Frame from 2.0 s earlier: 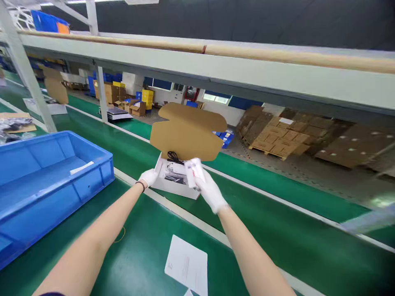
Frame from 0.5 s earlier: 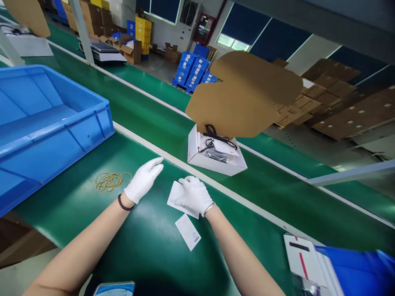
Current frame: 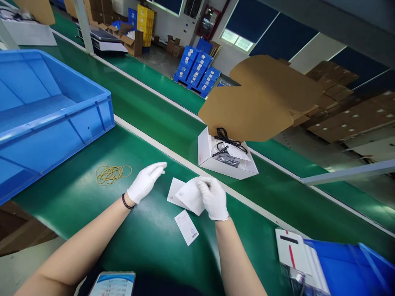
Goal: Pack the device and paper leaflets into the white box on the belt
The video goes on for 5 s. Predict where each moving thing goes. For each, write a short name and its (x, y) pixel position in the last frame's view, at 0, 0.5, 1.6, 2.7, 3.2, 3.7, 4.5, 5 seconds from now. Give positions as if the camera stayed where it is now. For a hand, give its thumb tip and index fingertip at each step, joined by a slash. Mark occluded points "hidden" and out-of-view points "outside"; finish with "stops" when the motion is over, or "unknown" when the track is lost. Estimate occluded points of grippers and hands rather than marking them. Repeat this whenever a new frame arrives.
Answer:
white device with red stripe and cables: (291, 250) (291, 250) (291, 250) (291, 250) (291, 250) (291, 250) (303, 243) (308, 249)
large white paper leaflet: (192, 195) (165, 168) (178, 185) (178, 185) (178, 186) (186, 191) (184, 186) (189, 198)
small white card: (186, 228) (184, 227) (184, 228) (187, 231) (187, 234) (210, 214) (188, 197) hidden
left hand: (164, 170)/(168, 166) (160, 168)/(159, 162) (172, 183)/(173, 179) (172, 183)/(172, 177) (173, 184)/(173, 179) (180, 194)/(182, 187) (179, 194)/(180, 195) unknown
right hand: (196, 181)/(195, 180) (187, 230)/(181, 214) (182, 246)/(190, 219) (191, 245)/(191, 226) (198, 244)/(192, 247) (216, 227)/(210, 225) (270, 230)/(277, 225) unknown

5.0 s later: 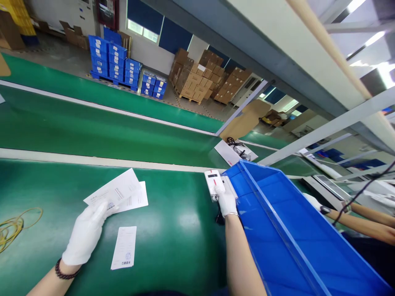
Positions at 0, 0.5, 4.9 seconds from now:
white device with red stripe and cables: (218, 182) (220, 186) (103, 131)
large white paper leaflet: (122, 202) (130, 213) hidden

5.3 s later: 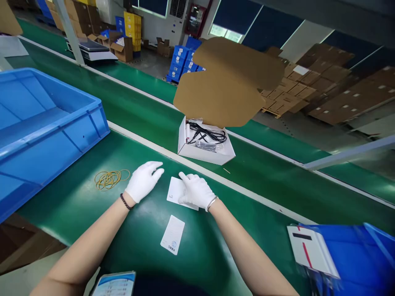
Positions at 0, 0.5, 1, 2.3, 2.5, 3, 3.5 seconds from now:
large white paper leaflet: (180, 192) (179, 193) (161, 171) (174, 198) (173, 193) (174, 196) (169, 187)
left hand: (160, 169)/(161, 164) (162, 178)/(165, 172) (154, 170)/(155, 167) (169, 193)/(166, 198) (169, 190)/(167, 193) (170, 191)/(167, 195) (166, 182)/(165, 182)
right hand: (179, 202)/(179, 175) (184, 196)/(183, 182) (174, 218)/(177, 204) (172, 248)/(175, 215) (172, 247)/(178, 206) (173, 248)/(177, 213) (175, 250)/(177, 213)

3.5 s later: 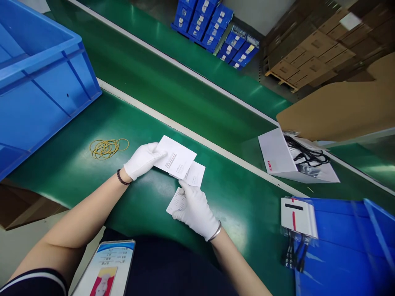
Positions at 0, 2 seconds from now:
small white card: (177, 202) (195, 186)
left hand: (170, 153)/(168, 153) (167, 146)/(164, 143)
right hand: (176, 215)/(179, 184) (194, 193)/(191, 190)

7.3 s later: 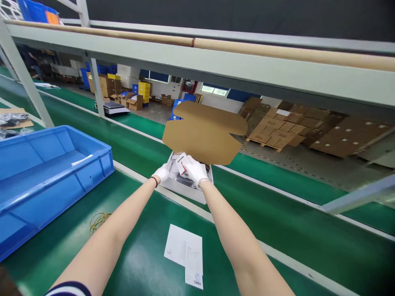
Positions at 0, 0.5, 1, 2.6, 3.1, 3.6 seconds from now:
large white paper leaflet: hidden (199, 172) outside stops

